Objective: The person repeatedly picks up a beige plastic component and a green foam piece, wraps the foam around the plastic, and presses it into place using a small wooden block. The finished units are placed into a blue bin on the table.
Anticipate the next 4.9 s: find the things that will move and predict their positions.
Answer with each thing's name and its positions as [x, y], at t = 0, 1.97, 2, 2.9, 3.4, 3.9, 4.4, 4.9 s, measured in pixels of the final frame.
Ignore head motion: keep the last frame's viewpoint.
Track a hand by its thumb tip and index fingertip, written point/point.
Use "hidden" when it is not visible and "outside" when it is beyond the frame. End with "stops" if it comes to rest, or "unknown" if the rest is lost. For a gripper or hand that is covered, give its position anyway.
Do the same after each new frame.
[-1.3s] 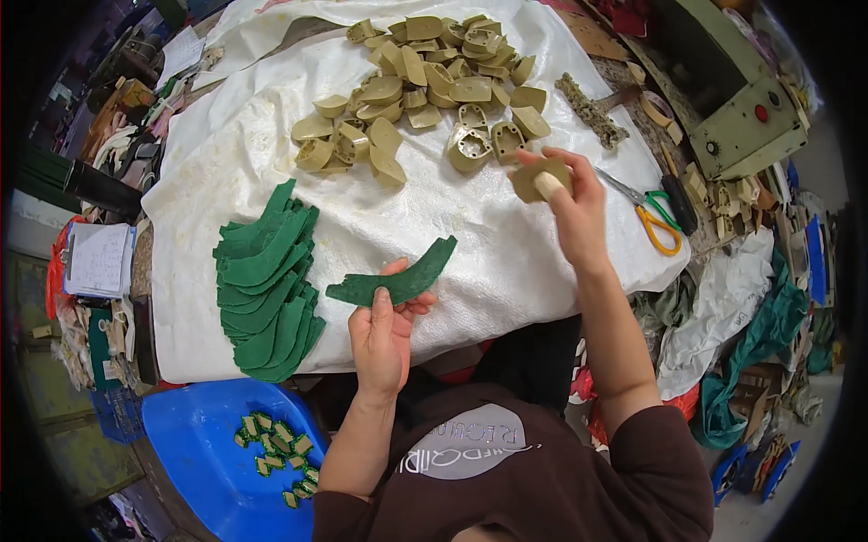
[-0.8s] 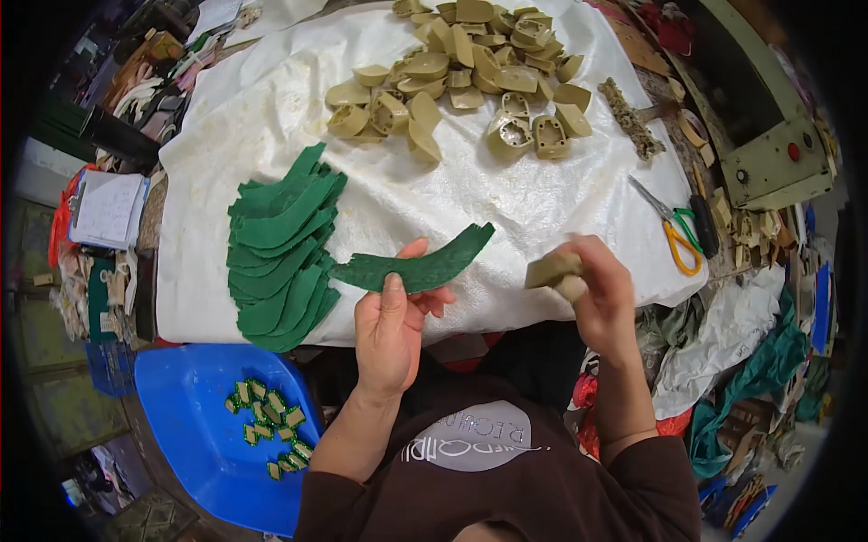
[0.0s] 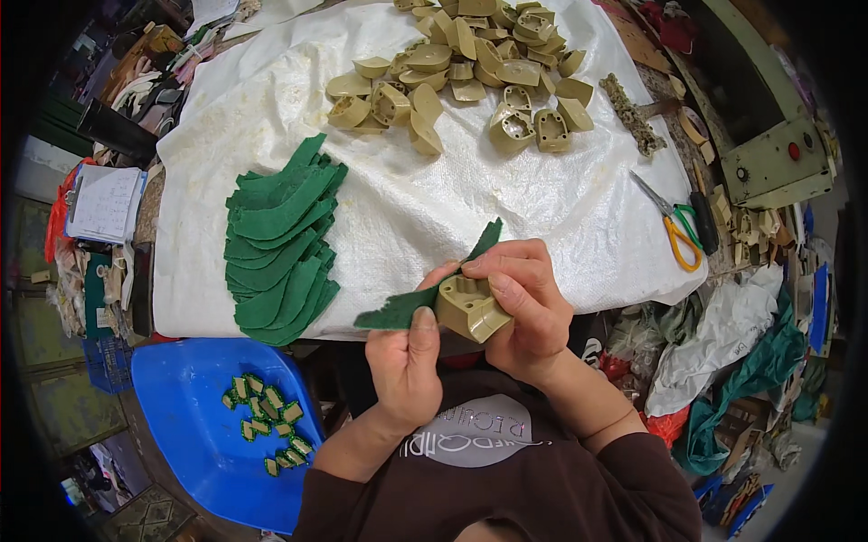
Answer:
beige plastic heel block: [471, 306] [470, 335] [472, 333] [458, 308] [448, 304] [463, 315] [464, 306] [457, 301]
green curved glitter strip: [431, 294] [438, 334] [443, 328] [461, 290] [452, 286] [465, 294] [463, 300] [460, 279]
left hand: [420, 311]/[444, 268] [471, 329]/[451, 326] [472, 330]/[453, 327] [446, 324]/[457, 316] [446, 317]/[424, 322] [453, 325]/[447, 328] [471, 313]/[451, 307] [463, 326]/[443, 313]
right hand: [482, 295]/[485, 280] [488, 333]/[466, 325] [487, 331]/[470, 322] [506, 297]/[475, 283] [488, 296]/[462, 279] [481, 317]/[453, 271] [474, 308]/[469, 289] [513, 338]/[487, 267]

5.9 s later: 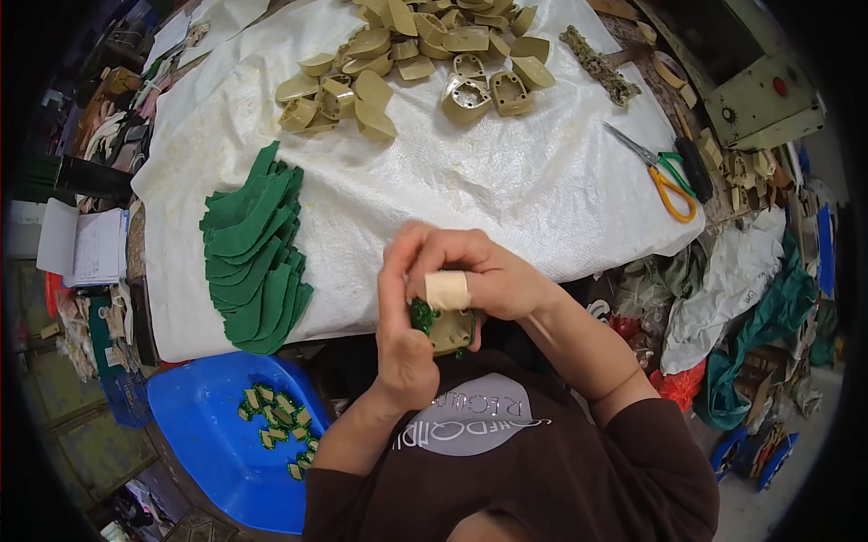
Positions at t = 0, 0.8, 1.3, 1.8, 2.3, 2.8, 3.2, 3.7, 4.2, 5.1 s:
beige plastic heel block: [449, 327] [410, 292] [422, 278] [430, 303] [431, 300] [422, 289] [417, 295] [271, 386] hidden hidden
green curved glitter strip: [422, 314] [393, 265] [435, 265] [425, 325] [443, 320] [426, 254] [417, 267] [266, 374] hidden hidden
left hand: [406, 339]/[403, 227] [369, 294]/[370, 234] [449, 314]/[388, 237] [428, 318]/[421, 261] [446, 308]/[407, 282] [439, 287]/[397, 279] [427, 299]/[388, 282] [286, 383]/[257, 384] [233, 313]/[218, 296] [271, 273]/[257, 232]
right hand: [424, 287]/[400, 286] [430, 292]/[394, 253] [433, 297]/[420, 242] [434, 276]/[439, 273] [453, 261]/[419, 260] [439, 265]/[405, 247] [424, 300]/[406, 252] [302, 233]/[281, 216] [278, 230]/[282, 226] [286, 218]/[286, 215]

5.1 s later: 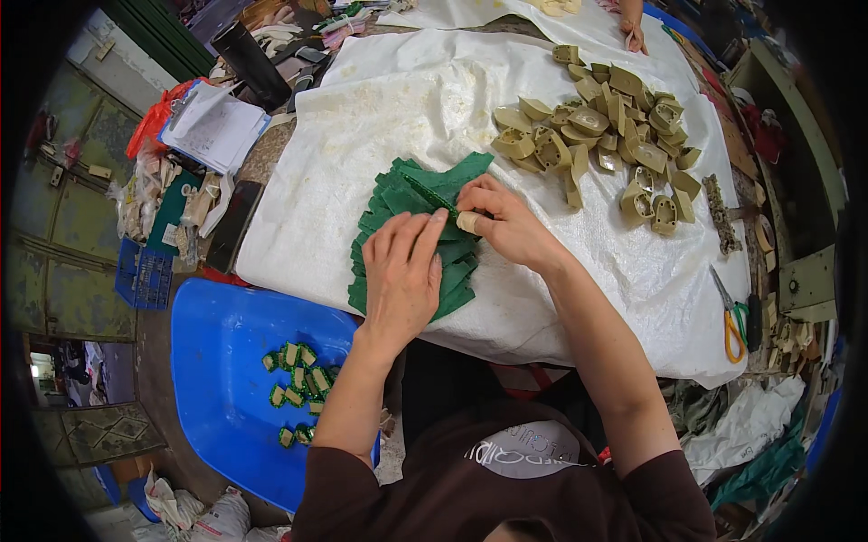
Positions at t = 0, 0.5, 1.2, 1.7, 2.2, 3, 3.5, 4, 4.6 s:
beige plastic heel block: [663, 213] [663, 213] [663, 213] [680, 209] [597, 331] [584, 325] [581, 329] [582, 361] [570, 326]
green curved glitter strip: [437, 199] [460, 190] [527, 282] [538, 285] [554, 303] [561, 308] [574, 307] [563, 350] [583, 301]
left hand: [430, 260]/[446, 219] [424, 260]/[437, 229] [510, 277]/[537, 263] [535, 286]/[543, 260] [533, 310]/[564, 289] [540, 320]/[545, 294] [561, 338]/[568, 314] [574, 349]/[565, 341] [554, 339]/[562, 337]
right hand: [464, 221]/[462, 218] [475, 202]/[468, 198] [650, 255]/[650, 226] [685, 223]/[688, 201] [596, 334]/[617, 319] [585, 343]/[592, 320] [586, 345]/[579, 322] [573, 366]/[573, 347] [600, 333]/[596, 312]

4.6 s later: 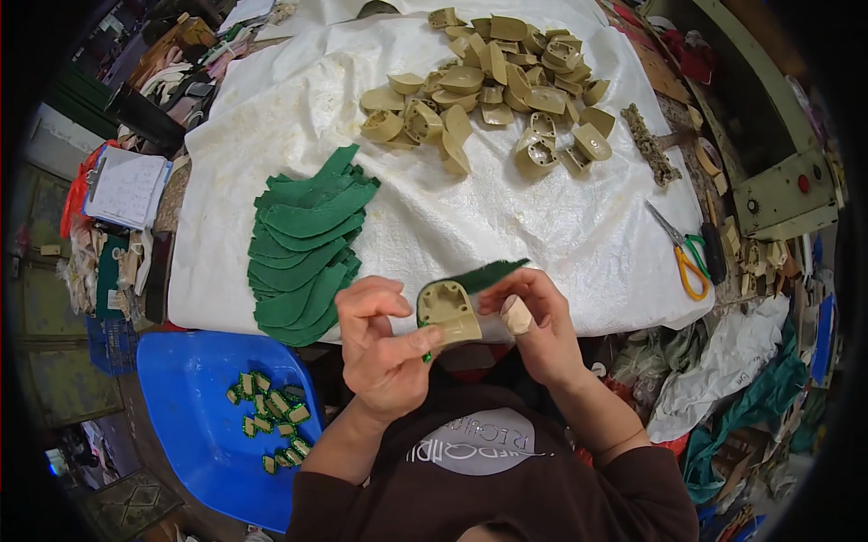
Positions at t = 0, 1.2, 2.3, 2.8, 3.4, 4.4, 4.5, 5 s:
beige plastic heel block: [448, 313] [486, 327] [491, 309] [475, 322] [488, 333] [473, 302] [472, 309] [488, 324]
green curved glitter strip: [464, 280] [481, 309] [488, 287] [454, 300] [462, 311] [484, 290] [468, 284] [480, 347]
left hand: [445, 327]/[437, 329] [472, 333]/[471, 334] [475, 337]/[483, 332] [455, 319]/[452, 265] [446, 318]/[441, 255] [482, 329]/[454, 271] [474, 333]/[452, 274] [479, 339]/[471, 292]
right hand: [503, 309]/[496, 285] [489, 325]/[471, 285] [499, 334]/[485, 263] [469, 357]/[478, 293] [470, 327]/[444, 294] [486, 308]/[472, 271] [512, 278]/[477, 272] [493, 287]/[481, 293]

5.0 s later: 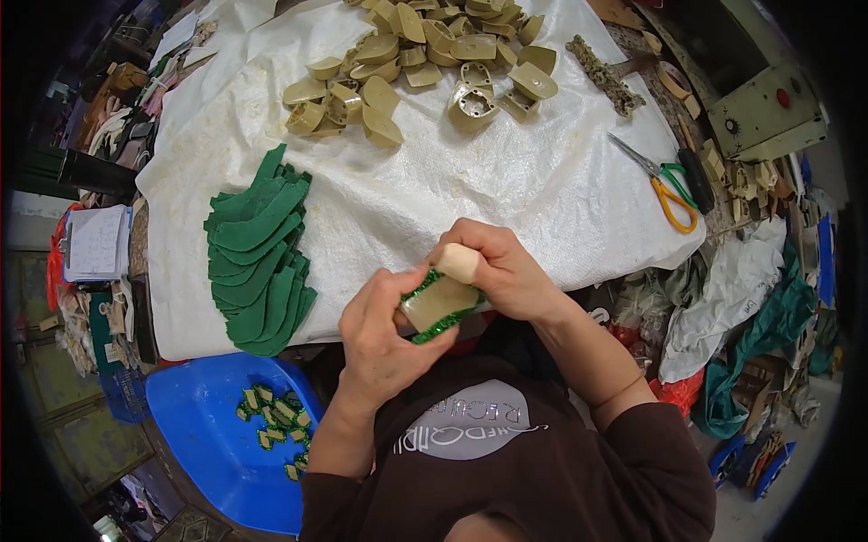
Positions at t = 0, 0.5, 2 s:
green curved glitter strip: [442, 327] [436, 255] hidden
left hand: [444, 316]/[419, 270] [456, 292]/[415, 272] [246, 331]/[228, 311]
right hand: [442, 261]/[435, 269] [454, 246]/[423, 250] [297, 209]/[276, 198]

